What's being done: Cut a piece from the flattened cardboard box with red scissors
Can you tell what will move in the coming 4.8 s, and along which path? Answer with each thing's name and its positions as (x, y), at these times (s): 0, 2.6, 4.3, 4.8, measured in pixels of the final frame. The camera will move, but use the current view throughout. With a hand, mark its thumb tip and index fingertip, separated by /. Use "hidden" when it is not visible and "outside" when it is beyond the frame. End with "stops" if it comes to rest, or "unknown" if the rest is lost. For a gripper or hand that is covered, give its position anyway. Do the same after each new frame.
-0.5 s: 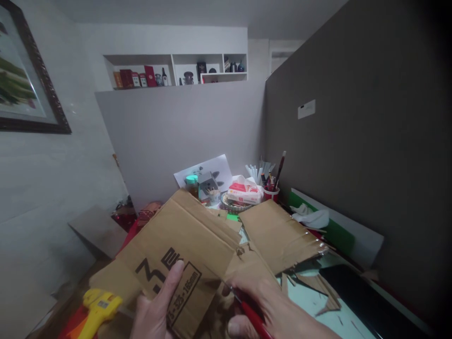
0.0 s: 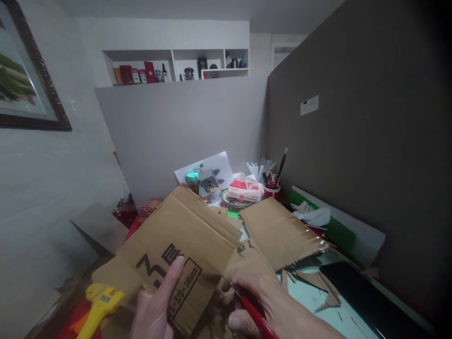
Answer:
flattened cardboard box with black print: (181, 252) hidden hidden (179, 265)
red-handled scissors: (244, 300) (243, 305) (229, 299) (233, 304)
right hand: (222, 320)/(228, 311) (224, 327)/(219, 266) (233, 325)/(226, 288) (226, 328)/(218, 290)

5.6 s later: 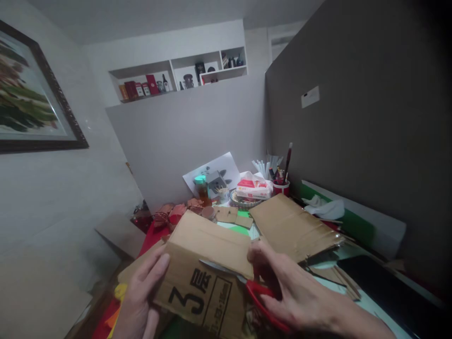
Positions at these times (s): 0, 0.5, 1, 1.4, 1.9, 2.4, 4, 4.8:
flattened cardboard box with black print: (202, 271) (198, 293) (197, 303) (195, 306) (213, 266) (218, 271) (218, 273) (222, 277)
red-handled scissors: (251, 285) (246, 299) (252, 315) (266, 327) (260, 313) (267, 325) hidden (280, 324)
left hand: (172, 253)/(173, 243) (177, 259)/(181, 255) (176, 266)/(181, 247) (175, 265)/(180, 246) (189, 260)/(193, 253) (200, 271)/(198, 260) (205, 272)/(196, 257) (209, 274)/(189, 258)
right hand: (257, 293)/(259, 273) (264, 312)/(257, 285) (267, 337)/outside outside (232, 315)/(214, 285) (248, 321)/(228, 286) unknown

